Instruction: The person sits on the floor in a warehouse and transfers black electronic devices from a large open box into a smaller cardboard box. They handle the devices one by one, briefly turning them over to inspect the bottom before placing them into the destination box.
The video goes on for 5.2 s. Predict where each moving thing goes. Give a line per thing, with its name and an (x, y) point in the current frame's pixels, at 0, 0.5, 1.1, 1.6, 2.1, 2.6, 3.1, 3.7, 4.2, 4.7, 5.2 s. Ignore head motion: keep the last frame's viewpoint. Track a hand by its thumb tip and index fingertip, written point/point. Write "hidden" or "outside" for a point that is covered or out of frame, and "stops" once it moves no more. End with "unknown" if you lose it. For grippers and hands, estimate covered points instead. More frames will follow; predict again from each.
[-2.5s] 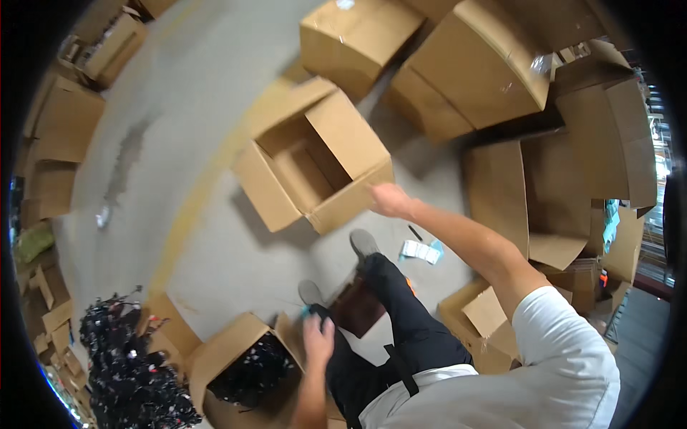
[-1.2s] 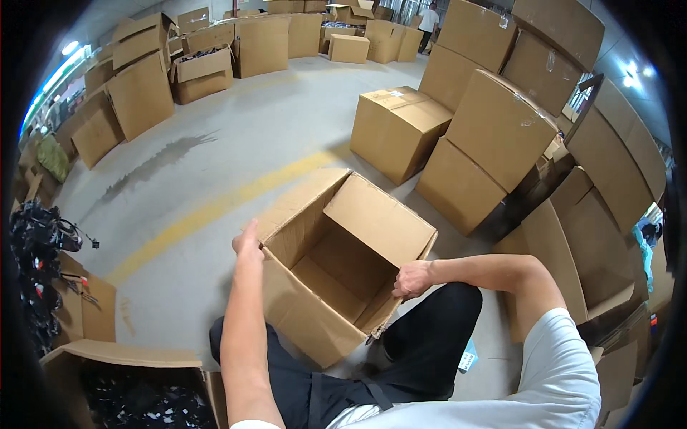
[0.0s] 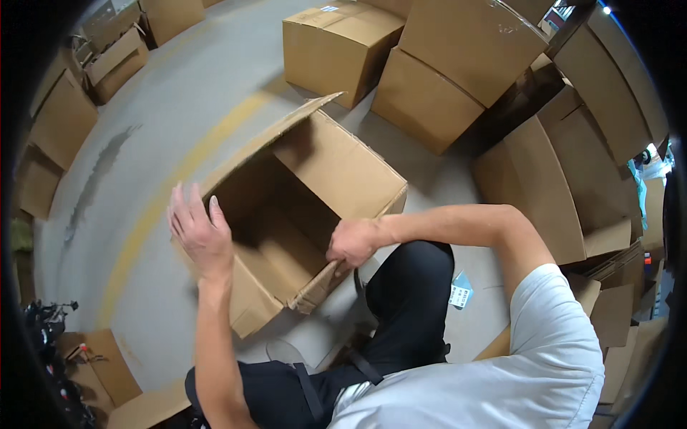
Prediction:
small open cardboard box: (288, 220) (285, 217) (285, 201) (283, 223) (272, 222) (265, 220) (279, 210) (282, 217) (282, 205) (312, 219) (312, 219)
label strip with blue backing: (460, 292) (460, 292) (460, 292) (460, 292) (460, 292) (460, 292) (460, 292) (460, 292) (436, 296) (470, 279) (464, 309)
white printed label: hidden hidden hidden hidden hidden hidden hidden hidden hidden (466, 263) (463, 294)
left hand: (209, 199)/(196, 186) (289, 298)/(301, 281) (266, 253)/(262, 255) (280, 315)/(293, 290) (248, 299)/(260, 313) (222, 295)/(227, 292) (217, 278)/(217, 275) (206, 282)/(197, 264) (221, 276)/(207, 262) (463, 294)/(454, 282) (456, 315)/(457, 310)
right hand: (340, 274)/(342, 257) (341, 230)/(353, 212) (457, 167)/(446, 174) (437, 167)/(430, 165) (314, 234)/(321, 225) (304, 217)/(320, 204) (358, 187)/(364, 158) (436, 228)/(426, 230) (425, 294)/(421, 298) (466, 342)/(458, 329) (475, 308)/(487, 292)

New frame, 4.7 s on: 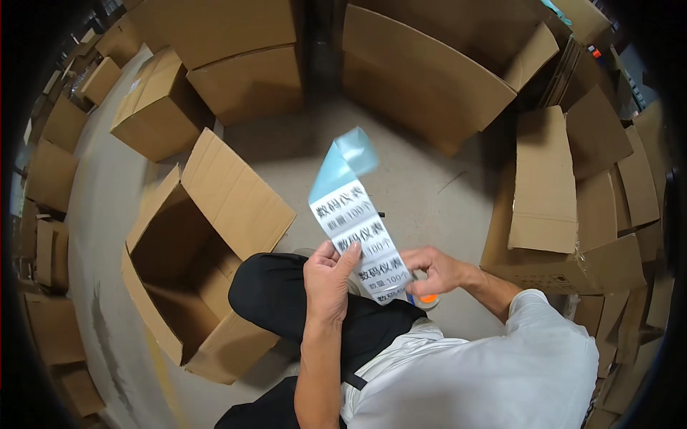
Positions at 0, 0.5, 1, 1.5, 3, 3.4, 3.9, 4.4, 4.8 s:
small open cardboard box: (199, 263) (199, 263) (199, 263) (199, 263) (211, 266) (211, 273) stops
label strip with blue backing: (354, 223) (361, 254) (379, 219) (413, 268) stops
white printed label: (342, 208) (348, 270) (443, 165) (404, 224) (137, 314) (138, 329) (130, 344) stops
left hand: (355, 245)/(347, 233) (362, 271)/(365, 263) (364, 259)/(364, 240) (351, 250)/(354, 233) (199, 315)/(184, 311) (195, 310)/(183, 309) outside outside outside
right hand: (408, 283)/(388, 275) (372, 255)/(372, 231) (440, 159)/(418, 174) (415, 197)/(420, 204) (150, 281)/(153, 272) (154, 289)/(138, 281) (186, 254)/(195, 246) (216, 267)/(217, 258) (187, 347)/(186, 341)

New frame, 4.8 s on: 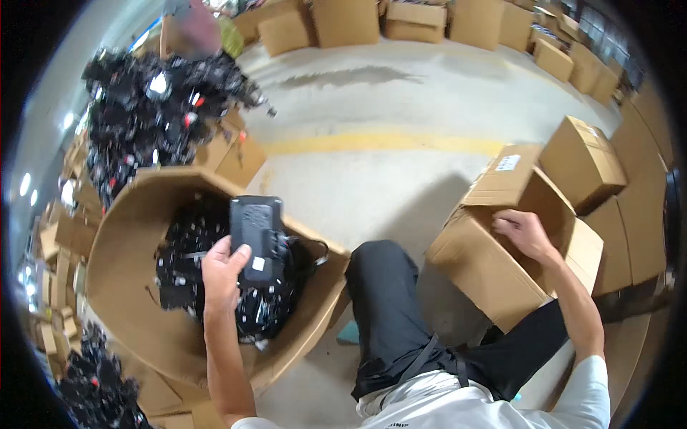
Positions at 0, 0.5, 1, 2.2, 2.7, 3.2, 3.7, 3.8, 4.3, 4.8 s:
black display device with cable: (258, 240) (492, 171) (483, 190) (486, 198) (488, 198) (487, 198) (484, 200) (483, 202) (491, 197) (480, 203)
small white sticker: (259, 263) (473, 169) (466, 184) (464, 193) (467, 193) (466, 193) (463, 197) (461, 199) (471, 193) (458, 202)
left hand: (251, 251)/(251, 237) (458, 158)/(442, 127) (460, 190)/(459, 174) (461, 194)/(461, 190) (465, 194)/(466, 187) (466, 194)/(466, 187) (456, 196)/(458, 191) (454, 198)/(457, 192) (453, 197)/(456, 186) (450, 201)/(455, 195)
right hand: (501, 224)/(499, 222) (512, 179)/(501, 168) (499, 197)/(490, 192) (496, 208)/(494, 202) (499, 205)/(496, 201) (497, 205)/(495, 201) (486, 215)/(495, 209) (484, 217)/(494, 210) (493, 212)/(496, 206) (485, 220)/(491, 208)

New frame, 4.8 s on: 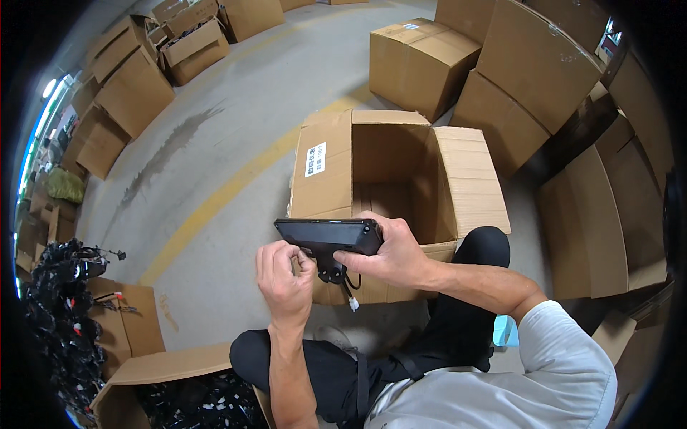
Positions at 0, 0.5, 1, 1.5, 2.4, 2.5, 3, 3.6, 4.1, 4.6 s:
black display device with cable: (327, 237) (328, 233) (327, 222) (218, 428) hidden hidden hidden hidden hidden hidden
small white sticker: (305, 252) (304, 250) hidden hidden (267, 348) (266, 340) (291, 334) (307, 189) (317, 190) (316, 188)
left hand: (298, 255)/(295, 252) (299, 255)/(291, 250) (293, 268)/(289, 270) outside (275, 365)/(272, 342) (277, 364)/(267, 345) (294, 335)/(287, 336) (302, 195)/(305, 198) (316, 188)/(317, 192) (309, 189)/(312, 192)
right hand: (343, 258)/(343, 232) (341, 250)/(344, 230) (343, 222)/(344, 208) (236, 417)/(211, 419) (274, 344)/(272, 346) (273, 340)/(272, 339) (311, 329)/(302, 327) (338, 175)/(356, 158) (344, 182)/(336, 173) (338, 192)/(323, 181)

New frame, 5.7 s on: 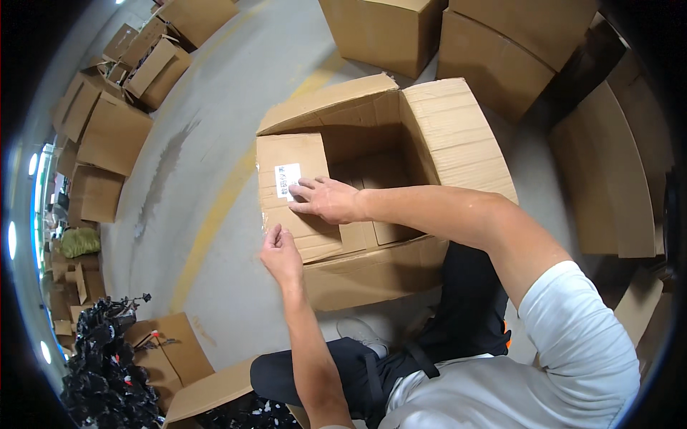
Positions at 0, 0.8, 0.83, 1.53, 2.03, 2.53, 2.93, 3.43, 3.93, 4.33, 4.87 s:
small open cardboard box: (367, 191) (356, 195) (356, 192) (351, 216) (335, 233) stops
black display device with cable: hidden hidden hidden hidden (280, 380) (236, 406) (227, 285) (246, 361) (305, 409) (324, 380) (258, 299)
black display device with cable: hidden hidden hidden hidden hidden hidden (265, 361) outside (292, 418) (305, 355) (250, 267)
left hand: (284, 229)/(277, 224) (228, 211)/(216, 205) (224, 215)/(208, 208) (279, 389)/(273, 377) (287, 379)/(283, 382) (221, 413)/(231, 403) (265, 352)/(262, 356) outside outside (306, 413)/(259, 366) (223, 336)/(242, 294)
right hand: (318, 210)/(292, 203) (402, 118)/(405, 103) (406, 123)/(414, 105) (392, 147)/(392, 138) (325, 227)/(311, 207) (242, 395)/(214, 406) (228, 319)/(227, 299) (254, 369)/(249, 355) (320, 420)/(303, 411) (342, 337)/(335, 333) (268, 301)/(281, 269)

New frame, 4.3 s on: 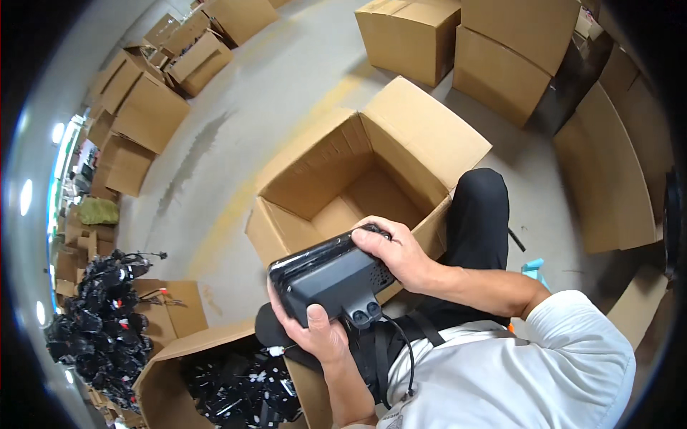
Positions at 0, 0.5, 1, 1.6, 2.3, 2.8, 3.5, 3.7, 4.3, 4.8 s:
black display device with cable: (333, 285) (288, 205) (335, 217) (337, 223) hidden hidden hidden hidden (257, 268) hidden
black display device with cable: (320, 255) (288, 177) (330, 209) (331, 223) hidden hidden hidden hidden (251, 270) hidden
black display device with cable: hidden hidden hidden hidden (235, 373) (234, 361) (248, 248) (266, 256) (256, 292) (295, 254)
black display device with cable: hidden hidden hidden hidden hidden hidden (289, 374) (283, 369) (283, 330) (324, 287)
left hand: (310, 314)/(271, 279) (246, 242)/(271, 216) (332, 228)/(331, 227) (351, 220)/(346, 208) (242, 365)/(228, 360) (250, 365)/(212, 360) (287, 372)/(288, 373) (279, 382)/(276, 378) (266, 347)/(261, 333) (284, 302)/(296, 284)
right hand: (355, 238)/(349, 245) (300, 193)/(311, 187) (340, 206)/(348, 216) (342, 235)/(351, 231) (385, 188)/(390, 181) (276, 294)/(274, 280) (264, 223)/(264, 210) (275, 237)/(276, 223) (258, 309)/(272, 295) (317, 275)/(305, 230)

